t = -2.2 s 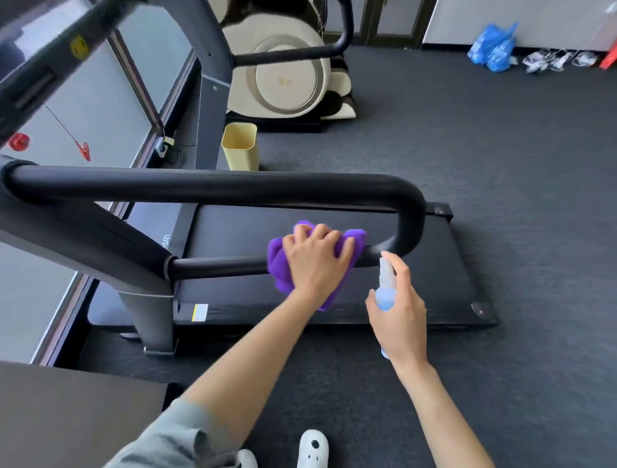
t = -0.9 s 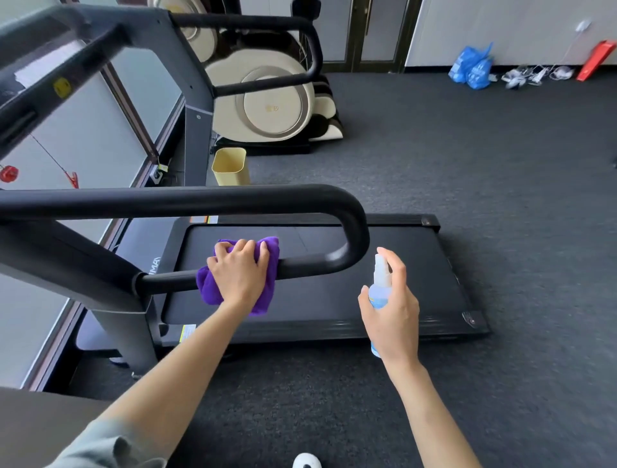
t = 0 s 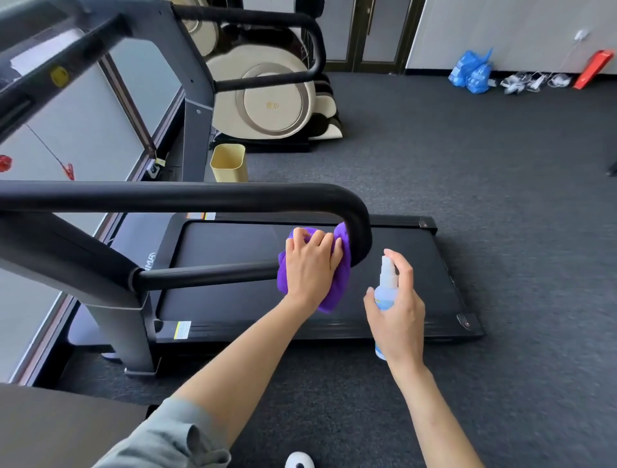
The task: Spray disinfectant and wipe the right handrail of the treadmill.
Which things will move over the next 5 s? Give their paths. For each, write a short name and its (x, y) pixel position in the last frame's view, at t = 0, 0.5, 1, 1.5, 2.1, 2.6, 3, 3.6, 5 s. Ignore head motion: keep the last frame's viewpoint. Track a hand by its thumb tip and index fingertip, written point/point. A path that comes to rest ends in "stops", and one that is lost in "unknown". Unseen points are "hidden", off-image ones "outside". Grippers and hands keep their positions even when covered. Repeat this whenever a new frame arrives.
purple cloth: (318, 266) (207, 280) (227, 284) (187, 284) (241, 275) (167, 299) (179, 285) (197, 289) (264, 284)
small spray bottle: (386, 301) (343, 295) (328, 299) (264, 281) (304, 281) (272, 281) (254, 267) (276, 271) (331, 276)
left hand: (333, 240)/(325, 258) (231, 253)/(222, 264) (251, 270)/(239, 260) (210, 260)/(201, 264) (267, 254)/(255, 260) (115, 301)/(135, 303) (153, 259)/(146, 294) (170, 263)/(162, 294) (244, 255)/(231, 283)
right hand: (372, 290)/(387, 253) (332, 288)/(337, 249) (318, 293)/(321, 253) (257, 277)/(256, 235) (294, 279)/(287, 238) (258, 286)/(241, 247) (243, 272)/(225, 233) (263, 275)/(249, 238) (316, 280)/(307, 237)

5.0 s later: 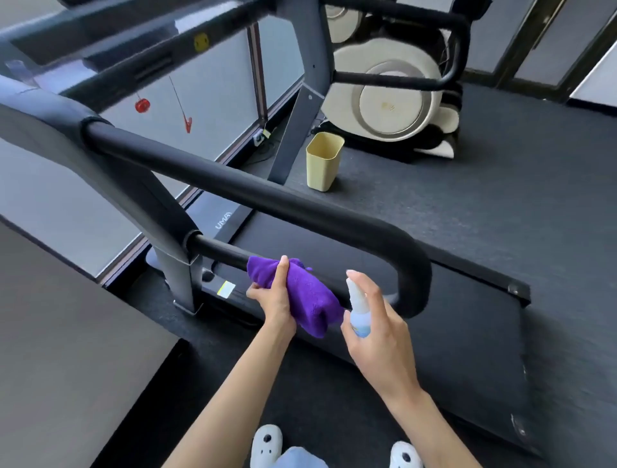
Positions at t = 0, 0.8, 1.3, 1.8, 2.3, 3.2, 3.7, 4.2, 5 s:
purple cloth: (297, 292) (383, 328) (430, 316) (444, 288) (435, 305) (365, 254) (338, 254) (350, 270) (365, 237)
small spray bottle: (361, 324) (490, 319) (521, 273) (518, 251) (499, 246) (476, 225) (421, 189) (368, 149) (308, 75)
left hand: (288, 256)/(268, 277) (365, 291)/(346, 306) (400, 307)/(390, 314) (447, 256)/(406, 293) (431, 268)/(411, 278) (344, 185)/(299, 247) (315, 184)/(264, 234) (315, 199)/(296, 232) (289, 188)/(306, 230)
right hand: (344, 318)/(350, 271) (457, 315)/(468, 273) (490, 275)/(506, 235) (489, 256)/(504, 216) (471, 252)/(483, 213) (449, 232)/(461, 191) (397, 193)/(400, 143) (351, 162)/(344, 111) (299, 96)/(264, 39)

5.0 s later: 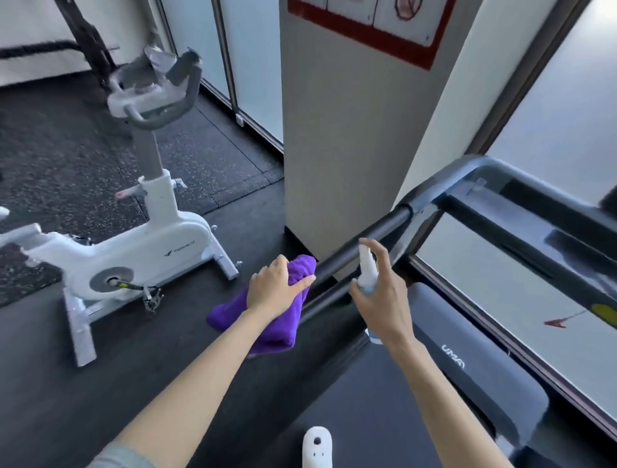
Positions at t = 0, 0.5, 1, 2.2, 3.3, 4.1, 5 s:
purple cloth: (268, 309) (295, 299) (363, 254) (384, 236) (292, 306) (287, 313) (391, 238)
small spray bottle: (369, 289) (382, 230) (419, 189) (449, 195) (413, 216) (397, 237) (459, 209)
left hand: (313, 275)/(284, 273) (332, 278)/(299, 262) (390, 227)/(360, 229) (407, 207)/(385, 212) (302, 271)/(277, 285) (252, 311)/(252, 326) (363, 228)/(377, 239)
right hand: (358, 283)/(359, 242) (367, 230)/(364, 194) (400, 197)/(397, 161) (436, 196)/(433, 167) (397, 221)/(391, 189) (381, 244)/(370, 214) (441, 212)/(440, 182)

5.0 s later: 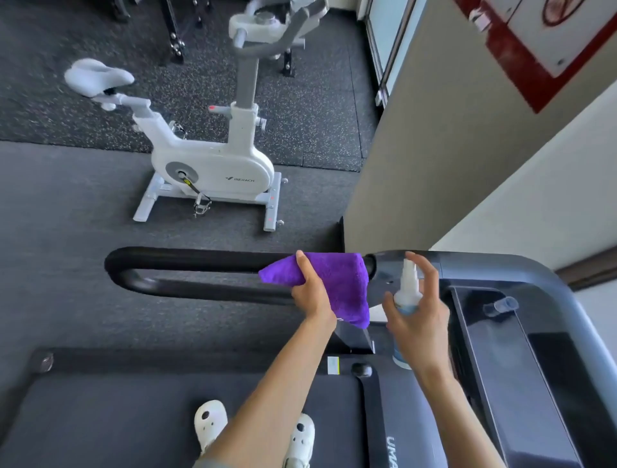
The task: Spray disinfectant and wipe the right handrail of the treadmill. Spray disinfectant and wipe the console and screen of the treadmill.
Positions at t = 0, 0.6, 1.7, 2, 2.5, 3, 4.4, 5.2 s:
purple cloth: (325, 283) (274, 251) (298, 269) (300, 267) (329, 265) (340, 264) (416, 271) (437, 271)
small spray bottle: (407, 308) (399, 304) (478, 310) (504, 313) (574, 321) (551, 326) (536, 319) (561, 364)
clear plastic bottle cap: (501, 307) (501, 307) (501, 307) (501, 307) (501, 307) (501, 307) (507, 307) (531, 357)
left hand: (299, 250)/(312, 273) (268, 212)/(262, 226) (337, 248)/(309, 251) (338, 247)/(316, 245) (379, 263)/(353, 251) (376, 255)/(360, 244) (461, 273)/(445, 254) (489, 261)/(466, 249)
right hand: (390, 296)/(404, 259) (381, 292)/(397, 253) (456, 294)/(488, 260) (493, 305)/(515, 272) (567, 308)/(609, 284) (530, 308)/(588, 288) (521, 304)/(562, 281) (536, 351)/(586, 323)

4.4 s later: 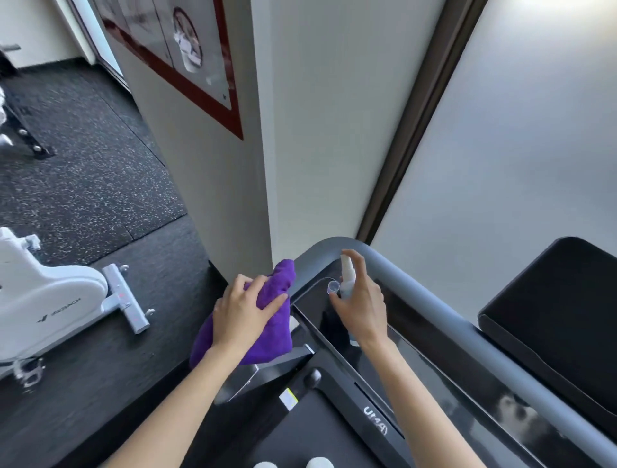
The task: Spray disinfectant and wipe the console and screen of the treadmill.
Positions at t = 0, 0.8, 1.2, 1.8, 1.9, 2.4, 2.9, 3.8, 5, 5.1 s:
purple cloth: (251, 321) (270, 304) (263, 305) (259, 313) (276, 296) (290, 287) (342, 309) (359, 297) (280, 317) (273, 315)
small spray bottle: (348, 292) (377, 318) (391, 328) (403, 316) (406, 319) (419, 331) (439, 350) (477, 356) (374, 308) (358, 297)
clear plastic bottle cap: (334, 289) (367, 317) hidden hidden hidden (409, 323) (425, 341) (459, 344) (362, 304) (348, 293)
left hand: (283, 297)/(266, 285) (298, 267)/(280, 266) (290, 276)/(273, 271) (291, 282)/(273, 275) (307, 266)/(290, 259) (315, 279)/(303, 254) (374, 307)/(362, 288) (387, 276)/(367, 267) (286, 282)/(270, 277) (276, 279)/(260, 276)
right hand: (334, 287)/(344, 254) (362, 318)/(370, 278) (383, 324)/(381, 285) (396, 314)/(398, 275) (398, 317)/(402, 277) (402, 321)/(416, 282) (416, 341)/(434, 301) (452, 344)/(475, 307) (360, 308)/(370, 272) (347, 297)/(354, 262)

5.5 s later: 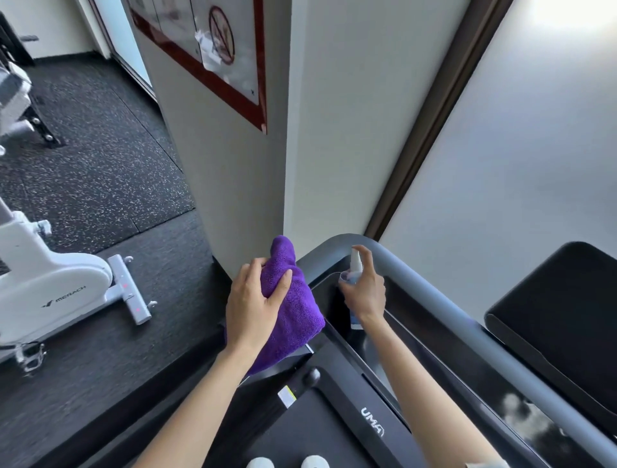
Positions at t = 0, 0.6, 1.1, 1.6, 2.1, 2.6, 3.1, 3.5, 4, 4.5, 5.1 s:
purple cloth: (282, 307) (298, 319) (333, 358) (335, 364) (373, 364) (395, 335) (414, 342) (426, 363) (396, 354) (382, 346) (399, 371)
small spray bottle: (355, 285) (461, 350) (492, 408) (525, 453) outside outside outside outside outside outside outside
left hand: (288, 272)/(274, 269) (309, 282)/(297, 274) (351, 319)/(339, 309) (353, 325)/(340, 314) (396, 340)/(384, 320) (423, 334)/(416, 306) (443, 340)/(440, 317) (462, 374)/(455, 349) (426, 362)/(418, 336) (415, 341)/(402, 317) (429, 365)/(414, 340)
right hand: (345, 276)/(354, 248) (442, 341)/(467, 302) (492, 406)/(514, 354) (513, 445)/(547, 395) outside outside outside/(585, 441) outside/(595, 450) outside/(603, 456) outside outside

